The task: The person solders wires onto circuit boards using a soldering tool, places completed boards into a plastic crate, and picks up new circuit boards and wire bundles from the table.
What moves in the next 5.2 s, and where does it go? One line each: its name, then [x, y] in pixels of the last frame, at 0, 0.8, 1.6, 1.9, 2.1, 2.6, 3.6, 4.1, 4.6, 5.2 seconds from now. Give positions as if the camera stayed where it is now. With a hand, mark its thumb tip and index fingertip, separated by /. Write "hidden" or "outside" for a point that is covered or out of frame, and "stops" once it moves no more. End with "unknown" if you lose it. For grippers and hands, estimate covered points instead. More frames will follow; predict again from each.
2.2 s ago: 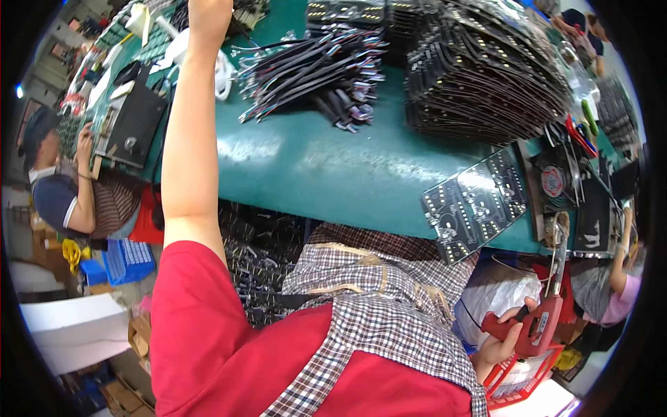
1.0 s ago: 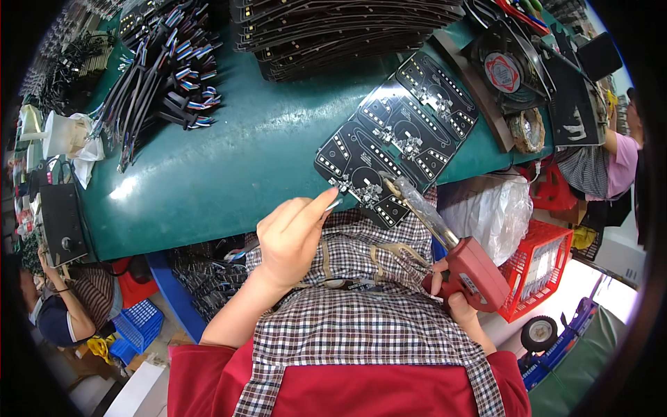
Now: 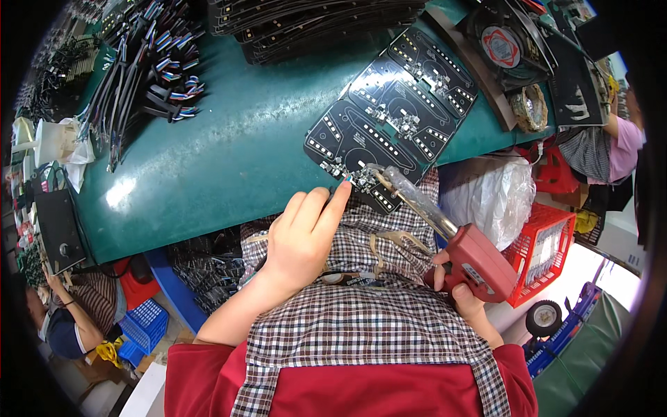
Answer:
red soldering gun: [472, 251] [455, 249] [457, 252] [454, 258] [458, 260] [456, 265] [449, 267] [444, 268] [471, 248] [475, 241]
short black cable with colored leads: [333, 192] [253, 264] [253, 264] [252, 260] [253, 257] [258, 261] [262, 262] [268, 264] [350, 187] [305, 232]
left hand: [322, 212]/[342, 183] [332, 211]/[344, 187] [324, 211]/[344, 187] [320, 216]/[345, 184] [322, 215]/[346, 185] [326, 213]/[349, 190] [330, 215]/[352, 188] [339, 214]/[354, 185] [344, 213]/[358, 185] [180, 121]/[183, 105]
right hand: [451, 293]/[455, 227] [431, 284]/[441, 231] [436, 294]/[448, 231] [417, 297]/[442, 237] [429, 297]/[451, 236] [418, 301]/[438, 251] [417, 299]/[439, 250] [409, 293]/[431, 254] [452, 283]/[453, 239] [460, 273]/[454, 236]

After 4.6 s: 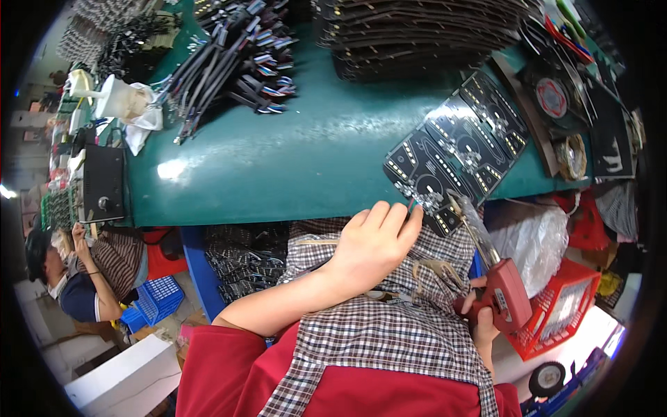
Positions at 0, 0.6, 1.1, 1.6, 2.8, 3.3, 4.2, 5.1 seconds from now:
red soldering gun: [504, 284] [510, 276] [519, 273] [528, 261] [519, 259] [511, 264] [509, 262] [515, 263]
short black cable with colored leads: [410, 210] [363, 243] [363, 243] hidden hidden hidden hidden hidden
short black cable with colored leads: hidden hidden [313, 173] [360, 179] hidden [362, 191] stops
left hand: [398, 233]/[417, 208] [258, 117]/[266, 102] [397, 166]/[412, 156] [432, 182]/[450, 164] unknown
right hand: [482, 314]/[489, 273] [492, 304]/[491, 270] [500, 300]/[504, 262] [511, 290]/[513, 245] [507, 286]/[498, 250] [485, 294]/[500, 248] [485, 290]/[496, 244] [491, 288]/[501, 248]

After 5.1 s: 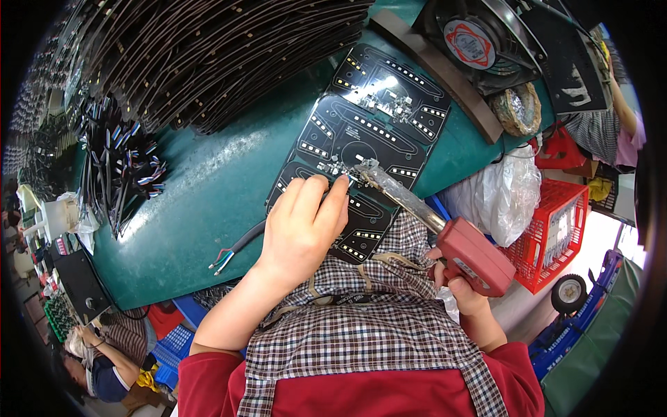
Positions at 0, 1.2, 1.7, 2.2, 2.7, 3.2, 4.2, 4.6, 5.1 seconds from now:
red soldering gun: [465, 246] [464, 251] [457, 252] [458, 261] [453, 259] [467, 255] [492, 231] [501, 213] [490, 192]
short black cable with colored leads: [256, 231] [255, 261] [261, 259] [264, 259] [346, 183] [340, 181] [293, 240] hidden hidden
short black cable with colored leads: hidden hidden hidden hidden hidden hidden [119, 199] [266, 206] [283, 204]
left hand: [334, 203]/[343, 179] [330, 209]/[347, 180] [331, 217]/[347, 179] [329, 219]/[349, 182] [332, 220]/[353, 185] [336, 217]/[346, 181] [95, 174]/[94, 158] [352, 158]/[366, 124] [360, 156]/[372, 118]
right hand: [438, 281]/[448, 230] [439, 285]/[448, 233] [432, 285]/[445, 229] [424, 285]/[437, 249] [422, 289]/[430, 257] [440, 292]/[452, 235] [474, 260]/[479, 223] [484, 251]/[482, 204] [480, 228]/[476, 173]

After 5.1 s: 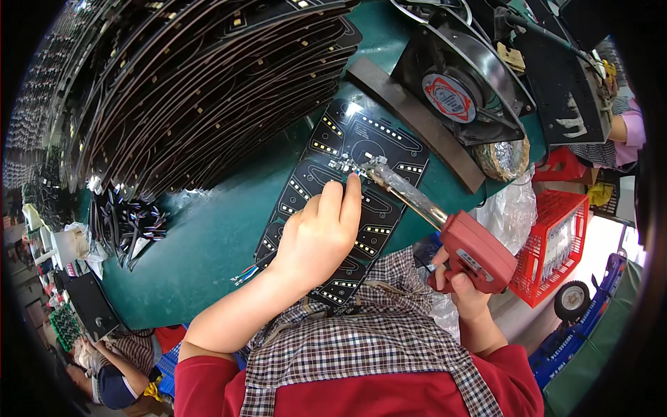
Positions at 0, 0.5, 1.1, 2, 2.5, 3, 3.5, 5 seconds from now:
red soldering gun: [468, 242] [465, 236] [464, 241] [462, 243] [459, 246] [481, 249] [464, 244] [476, 265]
short black cable with colored leads: [268, 260] [270, 260] [268, 261] [266, 260] [267, 258] [268, 259] [353, 173] [355, 172]
right hand: [452, 281]/[457, 219] [441, 276]/[453, 222] [442, 282]/[453, 220] [437, 280]/[449, 228] [435, 284]/[451, 227] [451, 288]/[462, 230] [438, 283]/[450, 229] [445, 297]/[464, 240]

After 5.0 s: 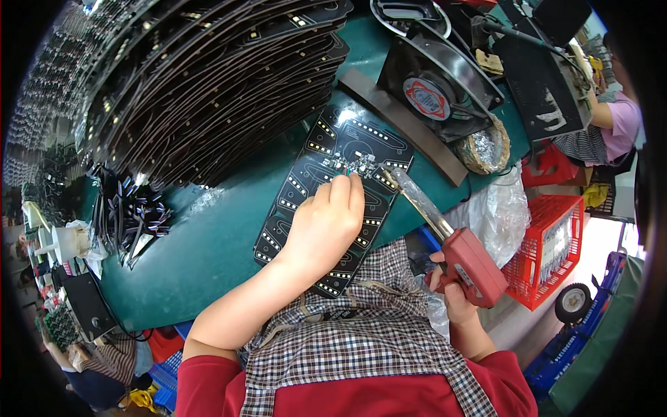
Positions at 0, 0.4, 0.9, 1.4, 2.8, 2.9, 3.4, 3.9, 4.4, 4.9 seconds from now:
red soldering gun: [466, 256] [489, 267] [499, 264] [397, 306] [518, 243] [521, 240] [536, 263] [520, 269] [514, 283] [522, 276]
black LED circuit board: [335, 198] [313, 214] [209, 361] [240, 343] hidden hidden hidden hidden hidden hidden
black LED circuit board: hidden hidden hidden hidden [70, 67] [77, 146] [310, 214] [323, 199] [332, 201] [326, 211]
left hand: [343, 206]/[352, 174] [319, 264]/[332, 232] [211, 384]/[206, 378] [265, 358]/[259, 347] [29, 162]/[28, 137] [58, 254]/[44, 205] [250, 292]/[209, 258] [327, 287]/[324, 244] [334, 284]/[347, 254] [304, 281]/[300, 243]
right hand: [437, 288]/[453, 234] [466, 289]/[477, 255] [478, 281]/[489, 235] [374, 320]/[389, 269] [507, 261]/[514, 234] [509, 255]/[514, 230] [509, 289]/[521, 244] [487, 292]/[500, 254] [476, 308]/[492, 266] [483, 302]/[523, 249]

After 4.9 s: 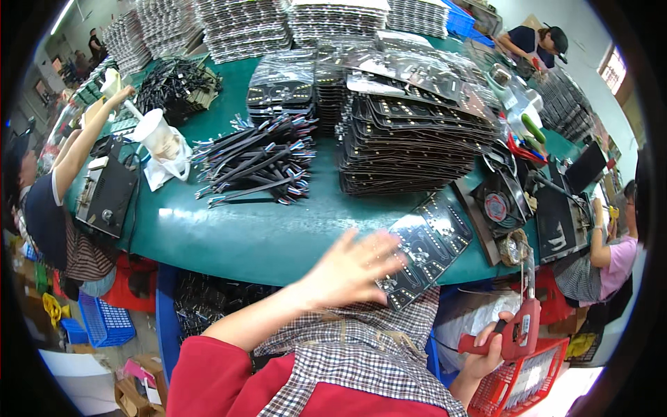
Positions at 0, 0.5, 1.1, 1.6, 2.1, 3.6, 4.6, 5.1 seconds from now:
red soldering gun: [524, 323] [517, 333] [455, 348] [438, 346] [434, 349] [431, 351] stops
short black cable with colored leads: hidden [266, 174] [301, 317] [306, 317] [305, 316] [363, 294] stops
left hand: [381, 294]/[401, 261] [279, 177]/[278, 173] [361, 305]/[370, 292] [364, 300]/[371, 286] [363, 300]/[370, 287] [356, 305]/[373, 284] [363, 308]/[378, 289] [364, 308]/[379, 291]
right hand: [499, 336]/[525, 310] [486, 348]/[500, 325] [433, 374]/[444, 333] [418, 371]/[430, 332] [406, 372]/[424, 337] [408, 371]/[427, 337] stops

